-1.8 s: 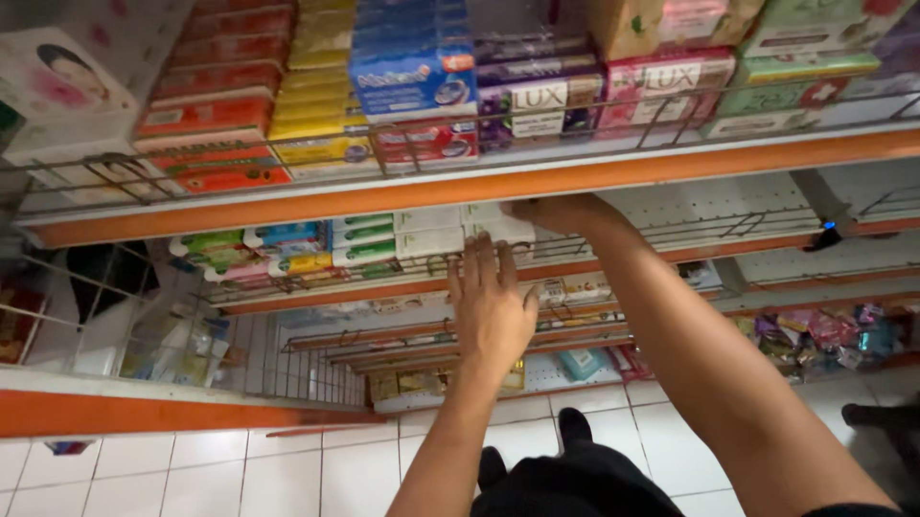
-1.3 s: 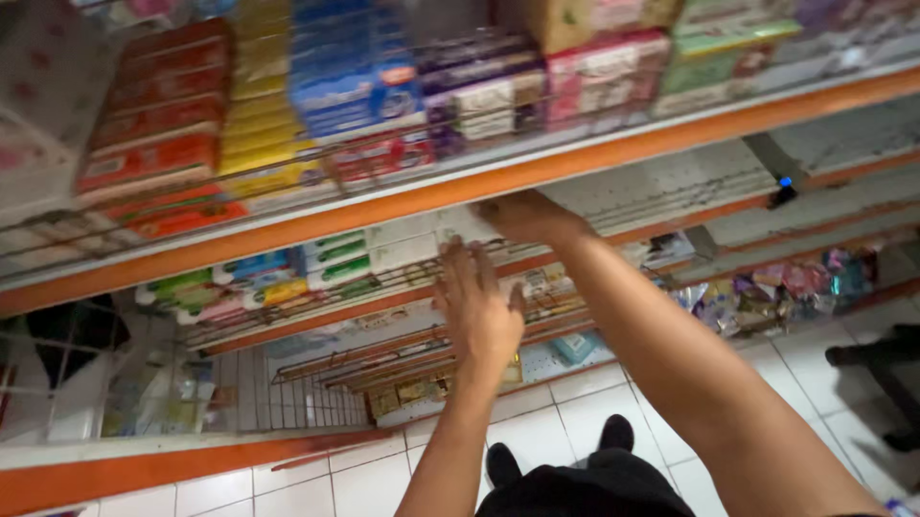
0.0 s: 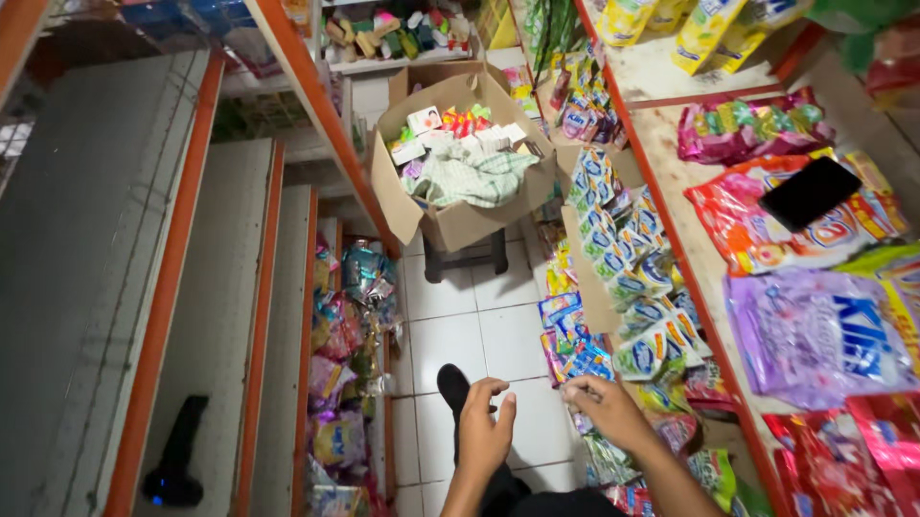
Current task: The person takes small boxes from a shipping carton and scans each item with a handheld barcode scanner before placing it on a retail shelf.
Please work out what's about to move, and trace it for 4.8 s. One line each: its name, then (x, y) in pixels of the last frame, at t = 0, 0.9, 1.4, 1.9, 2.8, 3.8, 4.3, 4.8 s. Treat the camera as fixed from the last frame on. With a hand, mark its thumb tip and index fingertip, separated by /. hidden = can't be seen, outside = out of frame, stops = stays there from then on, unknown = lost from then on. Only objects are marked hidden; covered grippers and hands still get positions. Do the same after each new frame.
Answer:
green and white checked cloth: (471, 175) (453, 191) (436, 195) (438, 214) (476, 121) (457, 120) (449, 128) (490, 133)
small white soap box with a woman's face: hidden hidden hidden hidden hidden (449, 138) (431, 143) (379, 188)
left hand: (509, 394)/(503, 384) (378, 295)/(374, 295) (399, 208)/(397, 212) (432, 207)/(438, 212) (454, 195)/(460, 195) (435, 121)/(439, 118) (430, 121)/(419, 124) (373, 183)/(342, 183)
right hand: (568, 393)/(562, 391) (448, 192)/(458, 185) (440, 216)/(446, 219) (450, 224)/(453, 220) (459, 184)/(457, 170) (463, 114)/(449, 129) (453, 129)/(448, 152) (501, 111)/(519, 100)

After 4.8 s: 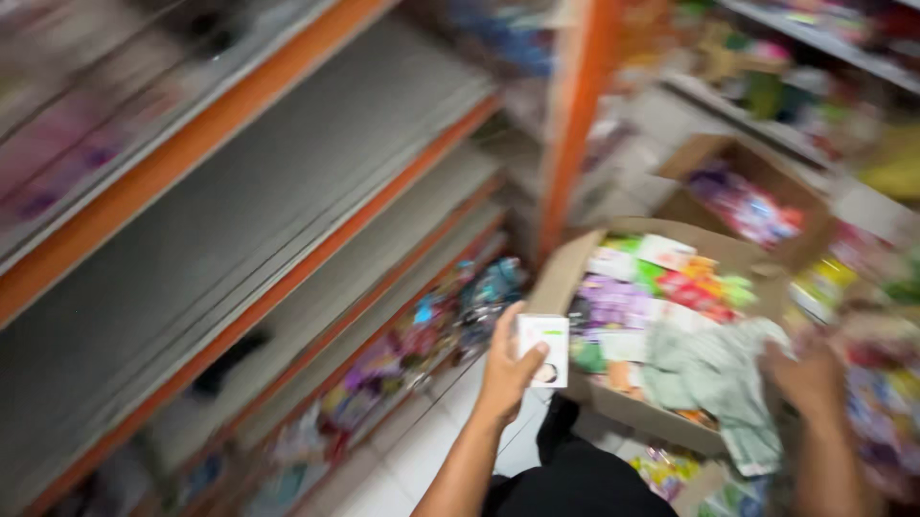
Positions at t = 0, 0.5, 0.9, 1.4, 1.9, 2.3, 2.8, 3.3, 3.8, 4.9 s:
green and white checked cloth: (714, 376) (653, 367) hidden hidden hidden hidden hidden hidden hidden hidden
black handheld barcode scanner: (227, 365) (227, 365) (227, 365) (238, 350) (237, 353) (252, 474) outside outside outside (177, 470)
small white soap box with a woman's face: (543, 350) (353, 505) outside outside outside outside outside outside outside outside
left hand: (541, 346)/(521, 306) (338, 501)/(336, 482) outside outside outside outside outside outside outside outside
right hand: (762, 343)/(797, 350) (431, 414)/(432, 406) (270, 363)/(268, 343) (258, 348)/(237, 318) (270, 354)/(257, 327) (287, 489)/(283, 468) outside outside outside (219, 473)/(206, 449)

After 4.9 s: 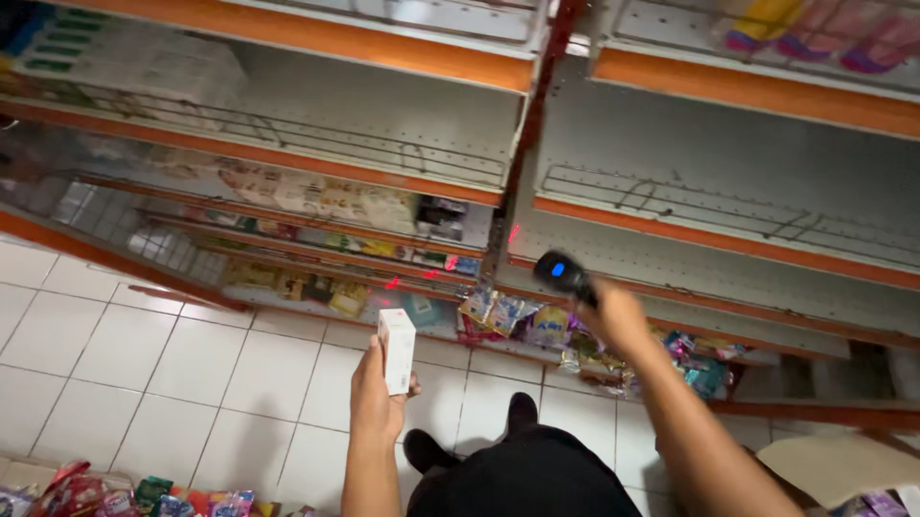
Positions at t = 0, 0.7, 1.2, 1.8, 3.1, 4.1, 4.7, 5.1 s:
black handheld barcode scanner: (565, 276) (600, 244) (602, 245) (618, 262) (599, 241) (599, 241) (599, 241) hidden
small white soap box with a woman's face: (397, 350) (463, 358) (475, 347) (413, 330) (126, 53) hidden hidden hidden
left hand: (371, 342)/(398, 339) (433, 358)/(459, 350) (465, 353)/(463, 337) (401, 343)/(374, 312) (118, 284)/(141, 280) (578, 422)/(579, 422) outside outside
right hand: (578, 309)/(582, 284) (613, 257)/(618, 241) (611, 262)/(622, 237) (626, 298)/(613, 258) (122, 43)/(164, 21) (602, 494)/(604, 488) outside outside

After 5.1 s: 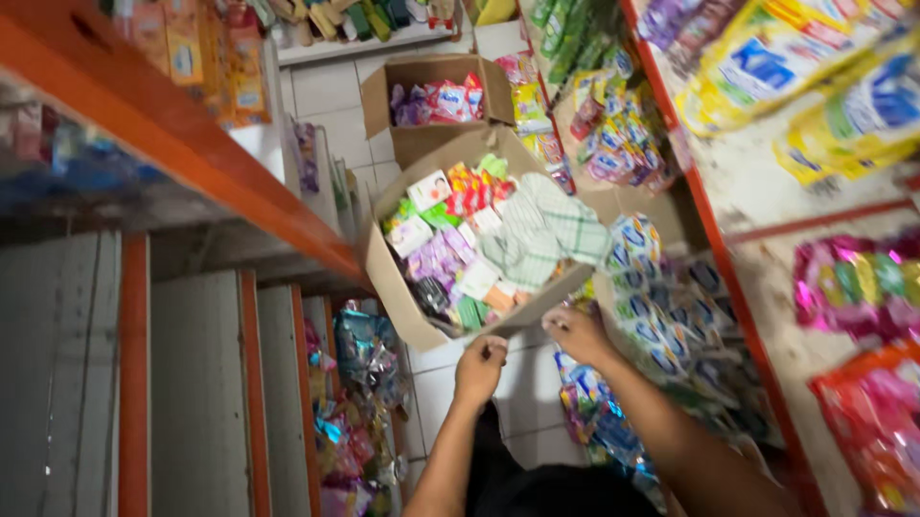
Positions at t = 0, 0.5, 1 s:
green and white checked cloth: (539, 233) (510, 235) (522, 360)
small white soap box with a woman's face: (428, 191) (428, 191) (397, 211)
left hand: (503, 344)/(506, 344) (393, 222)/(375, 209) (410, 217)/(378, 211)
right hand: (544, 325)/(544, 323) (496, 293)/(499, 291) (563, 484)/(566, 471)

